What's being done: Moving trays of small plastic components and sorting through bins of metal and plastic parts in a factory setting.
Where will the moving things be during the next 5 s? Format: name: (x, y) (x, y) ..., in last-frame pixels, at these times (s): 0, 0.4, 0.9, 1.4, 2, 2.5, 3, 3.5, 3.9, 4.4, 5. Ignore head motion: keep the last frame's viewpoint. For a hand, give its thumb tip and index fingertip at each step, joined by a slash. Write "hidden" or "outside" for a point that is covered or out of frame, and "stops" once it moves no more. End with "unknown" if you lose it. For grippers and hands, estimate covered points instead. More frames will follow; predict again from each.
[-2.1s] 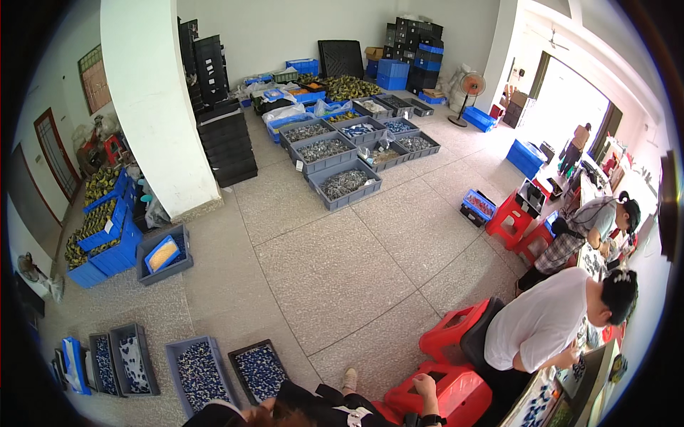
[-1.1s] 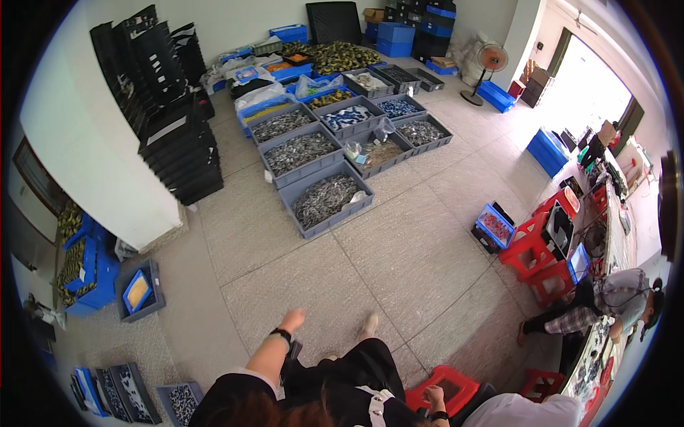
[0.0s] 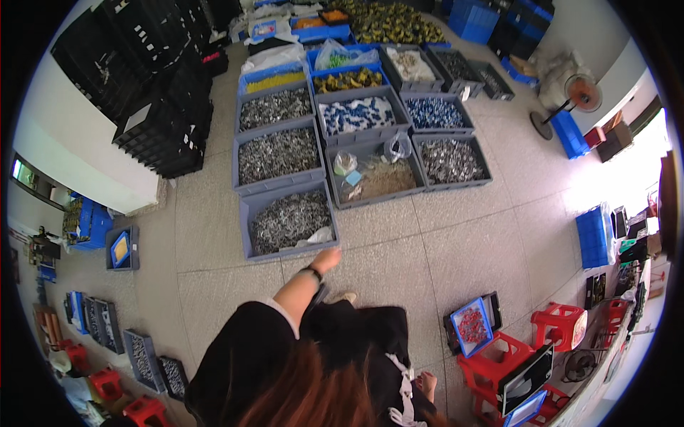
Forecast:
left hand: (338, 256)/(335, 258) (396, 223)/(394, 224) (365, 290)/(363, 289) (434, 157)/(432, 159) (415, 255)/(413, 258) (426, 213)/(425, 216) (426, 209)/(424, 215) (430, 205)/(426, 209) (426, 207)/(424, 213) stops
right hand: (421, 372)/(419, 371) (471, 323)/(471, 325) (501, 208)/(499, 209) (498, 189)/(497, 190) (486, 158)/(486, 161) stops

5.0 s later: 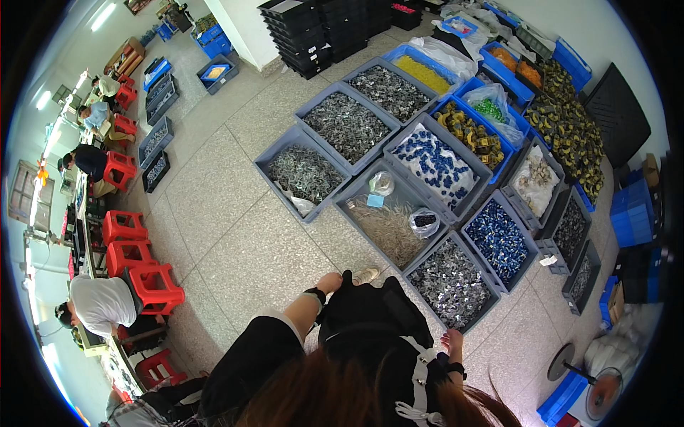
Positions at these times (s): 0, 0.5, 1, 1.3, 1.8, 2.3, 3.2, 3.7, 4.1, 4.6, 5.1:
left hand: (341, 280)/(339, 282) (311, 303)/(311, 304) (259, 308)/(261, 309) (225, 295)/(228, 296) (192, 225)/(195, 227) (203, 148)/(205, 150) (234, 133)/(235, 134) (233, 140)/(234, 141) (266, 172)/(267, 174) (311, 206)/(313, 207) (375, 274)/(379, 275)
right hand: (449, 330)/(447, 330) (444, 322)/(442, 323) (381, 270)/(384, 274) (320, 234)/(324, 237) (290, 196)/(293, 201) (270, 212)/(274, 214) (100, 328)/(91, 339) (161, 374)/(165, 380) (236, 360)/(244, 367) (365, 330)/(367, 330) (413, 284)/(421, 282)

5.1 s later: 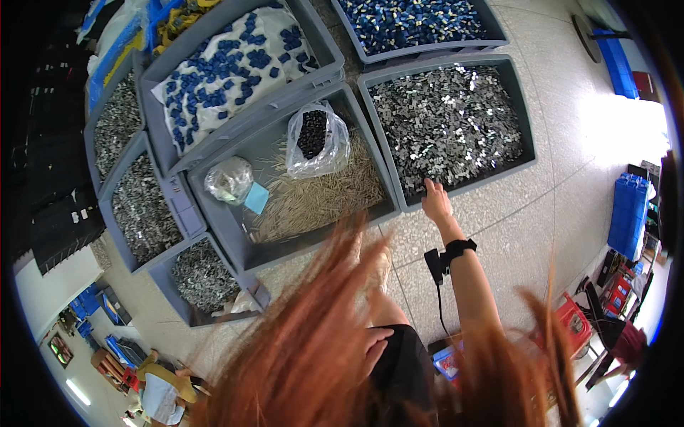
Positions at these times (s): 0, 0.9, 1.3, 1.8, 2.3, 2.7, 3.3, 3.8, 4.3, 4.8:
small stamped metal bracket: (427, 187) (466, 177) (531, 213) (490, 424) outside outside hidden hidden hidden hidden
left hand: (382, 344)/(387, 334) (353, 320)/(357, 311) (368, 362)/(374, 348) outside outside outside outside outside outside outside
right hand: (426, 198)/(428, 181) (467, 165)/(463, 160) (520, 191)/(512, 180) (527, 391)/(568, 354) unknown

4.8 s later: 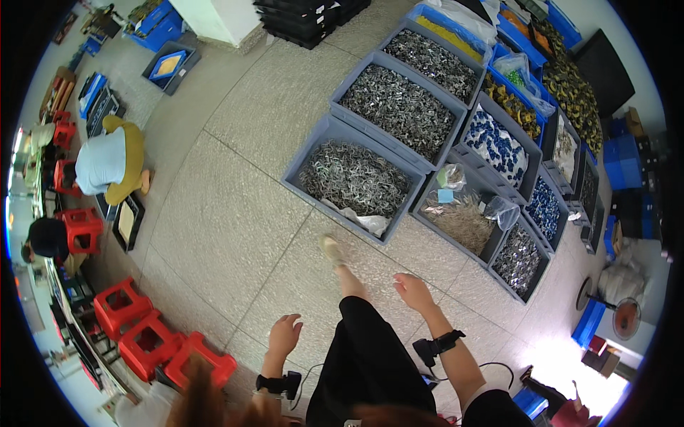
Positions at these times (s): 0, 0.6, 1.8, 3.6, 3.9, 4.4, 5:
left hand: (303, 324)/(301, 317) (243, 182)/(246, 178) (372, 36)/(370, 38) outside outside outside outside
right hand: (398, 285)/(398, 278) (309, 176)/(313, 171) (347, 103)/(354, 108) outside outside outside outside

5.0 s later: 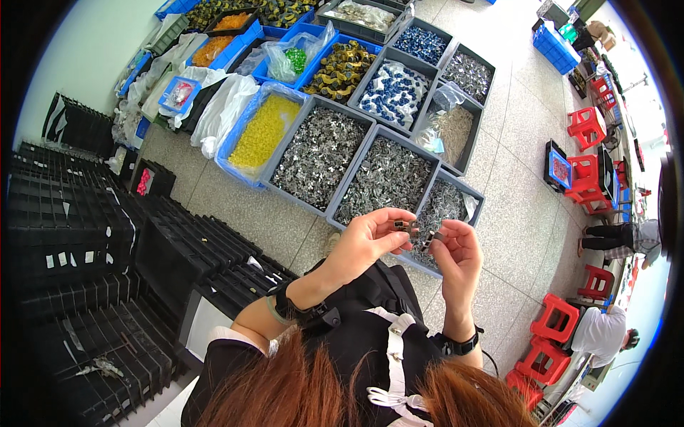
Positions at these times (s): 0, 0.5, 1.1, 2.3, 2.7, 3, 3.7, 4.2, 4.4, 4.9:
small stamped metal bracket: (434, 238) (431, 237) (435, 257) (444, 239) (441, 249) (446, 262) (450, 265) (454, 271) stops
small metal plate with holes: (406, 228) (411, 238) (418, 254) (425, 243) (425, 251) (432, 275) (442, 274) (445, 282) (446, 286) (433, 285)
left hand: (406, 236)/(415, 218) (417, 253)/(422, 227) (420, 265)/(426, 246) (433, 254)/(432, 235) (429, 259)/(431, 243) (427, 281)/(437, 274) (428, 289)/(437, 287) (428, 297)/(439, 294) (428, 300)/(439, 297) (421, 300)/(429, 298)
right hand: (434, 243)/(441, 228) (433, 244)/(449, 227) (436, 256)/(458, 251) (443, 247)/(464, 229) (440, 250)/(455, 234) (445, 261)/(457, 267) (450, 265)/(461, 271) (458, 276)/(464, 280) stops

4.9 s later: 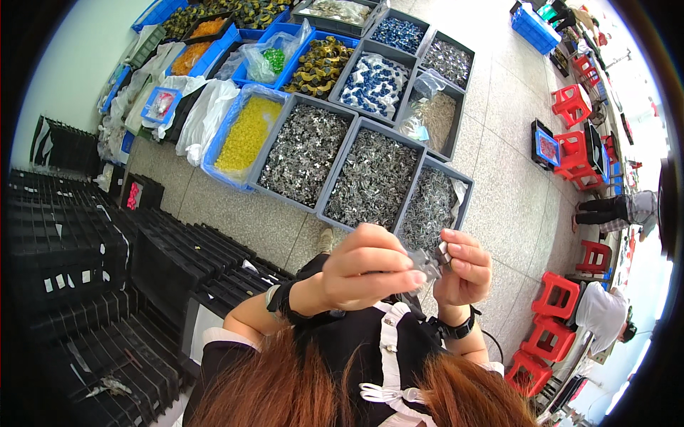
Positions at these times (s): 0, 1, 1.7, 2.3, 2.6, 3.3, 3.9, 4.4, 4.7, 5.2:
small stamped metal bracket: (442, 253) (444, 245) (432, 238) (437, 240) (441, 250) (437, 241) (443, 241) (445, 232) (444, 223) (441, 223)
small metal plate with holes: (424, 267) (426, 256) (426, 249) (428, 248) (427, 251) (425, 251) (424, 251) (411, 219) (397, 204) (397, 206)
left hand: (413, 283)/(421, 280) (409, 272)/(415, 274) (407, 269)/(417, 264) (411, 264)/(419, 266) (408, 273)/(419, 269) unknown
right hand: (446, 256)/(455, 262) (444, 247)/(453, 254) (430, 242)/(419, 233) (433, 243)/(426, 231) (440, 247)/(429, 230) (443, 242)/(444, 231) (451, 246)/(456, 246) (447, 229)/(453, 222) (449, 223)/(452, 213) (447, 220)/(450, 213)

